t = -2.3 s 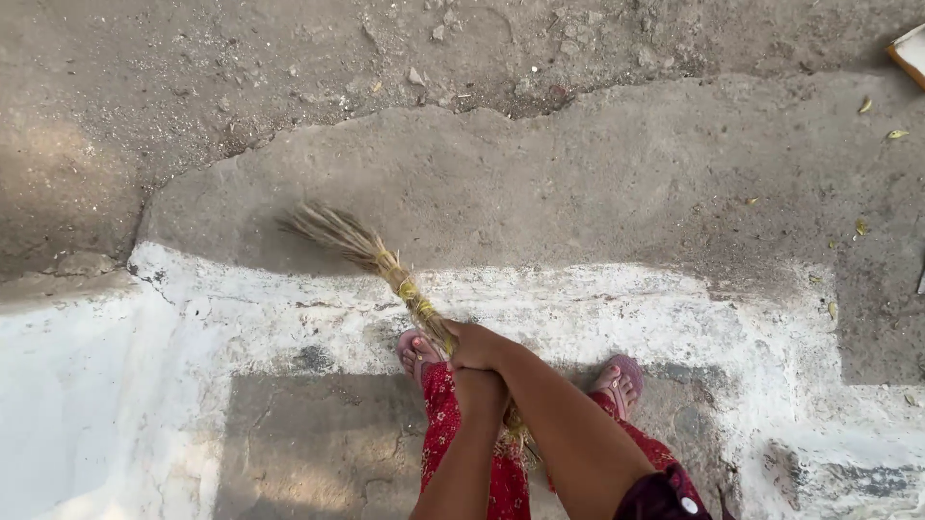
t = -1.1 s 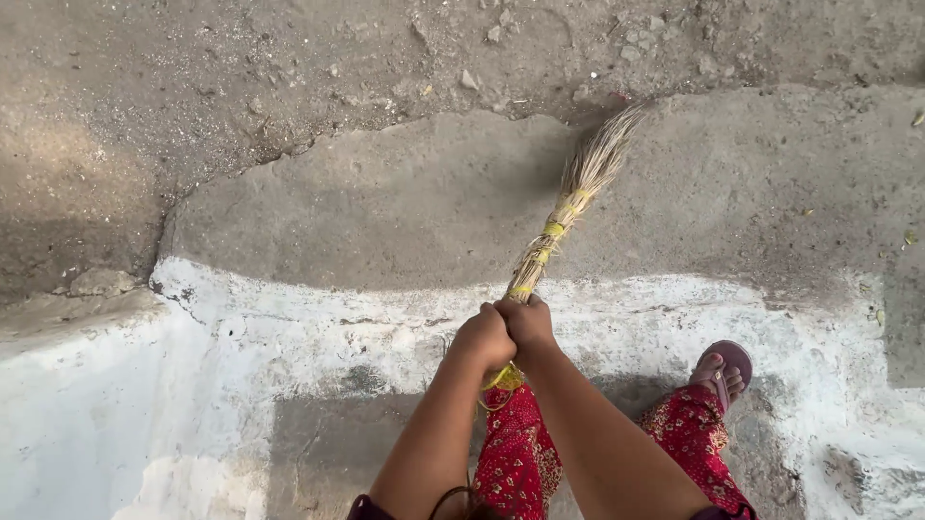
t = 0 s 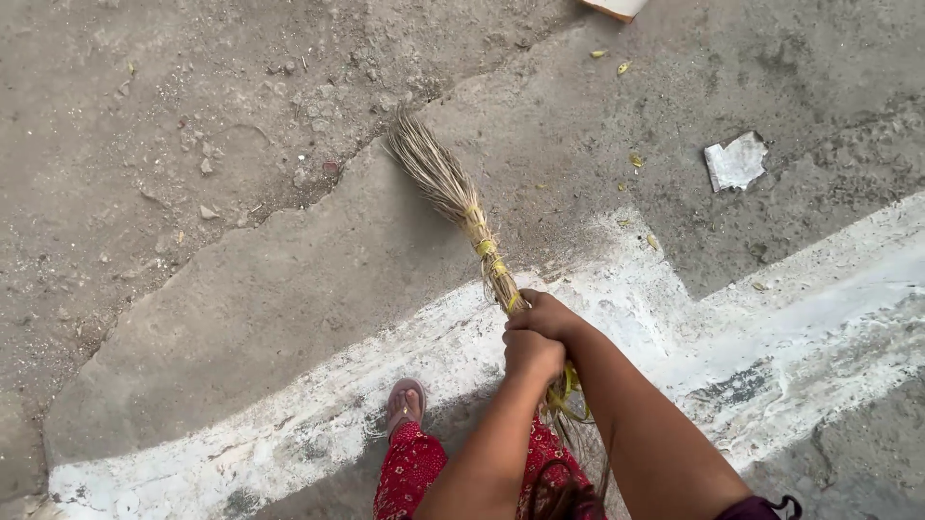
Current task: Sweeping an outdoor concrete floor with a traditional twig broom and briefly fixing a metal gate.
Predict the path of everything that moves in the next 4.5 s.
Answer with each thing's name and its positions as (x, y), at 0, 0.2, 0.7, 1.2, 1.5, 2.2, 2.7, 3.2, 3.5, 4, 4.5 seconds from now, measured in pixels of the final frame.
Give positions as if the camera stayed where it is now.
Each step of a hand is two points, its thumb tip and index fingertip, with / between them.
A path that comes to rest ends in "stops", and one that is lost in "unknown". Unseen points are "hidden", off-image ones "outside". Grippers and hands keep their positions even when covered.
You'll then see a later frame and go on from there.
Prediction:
twig broom with yellow binding: (487, 250) (602, 210) (518, 326) (578, 315) (702, 317) (773, 242) (591, 170) (700, 70) (798, 85) (775, 172) (912, 107)
crumpled white paper scrap: (734, 162) (734, 162) (734, 162) (734, 162) (734, 162) (806, 156) outside stops
torn cardboard piece with orange edge: (616, 7) (616, 7) (616, 7) (616, 7) (616, 7) (616, 7) outside stops
left hand: (555, 340)/(522, 328) (575, 326)/(548, 302) (602, 385)/(574, 363) (654, 451)/(607, 429) (720, 429)/(702, 421) (731, 337)/(702, 319) (663, 267)/(623, 271) (730, 201)/(686, 181) (776, 206)/(738, 181) outside/(862, 228) outside/(887, 237)
right hand: (508, 329)/(508, 315) (557, 284)/(584, 247) (537, 398)/(536, 344) (606, 427)/(600, 366) (676, 392)/(686, 357) (705, 296)/(724, 279) (608, 248)/(599, 218) (682, 169)/(701, 133) (758, 156)/(771, 137) (802, 261)/(772, 220) (887, 214)/(892, 171)

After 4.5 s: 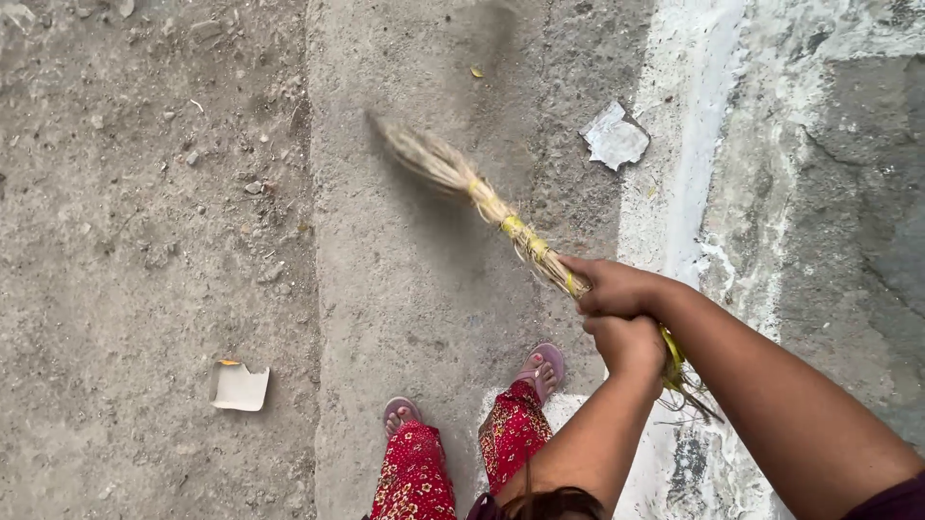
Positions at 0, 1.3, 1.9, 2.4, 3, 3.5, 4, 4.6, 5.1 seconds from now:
twig broom with yellow binding: (512, 227) (483, 215) (475, 276) (525, 444) (538, 340) (541, 267) (495, 299) (498, 291) (549, 178)
left hand: (645, 309)/(604, 317) (390, 259)/(385, 245) (381, 309)/(371, 299) (405, 395)/(420, 385) (387, 375)/(403, 340) (417, 338)/(431, 292) (386, 308)/(383, 291) (378, 282)/(374, 270) (400, 217)/(401, 211)
right hand: (584, 306)/(559, 253) (419, 227)/(423, 228) (413, 270)/(414, 270) (457, 378)/(471, 395) (427, 326)/(462, 343) (455, 285)/(467, 285) (421, 274)/(422, 276) (427, 254)/(427, 254) (436, 178)/(468, 194)

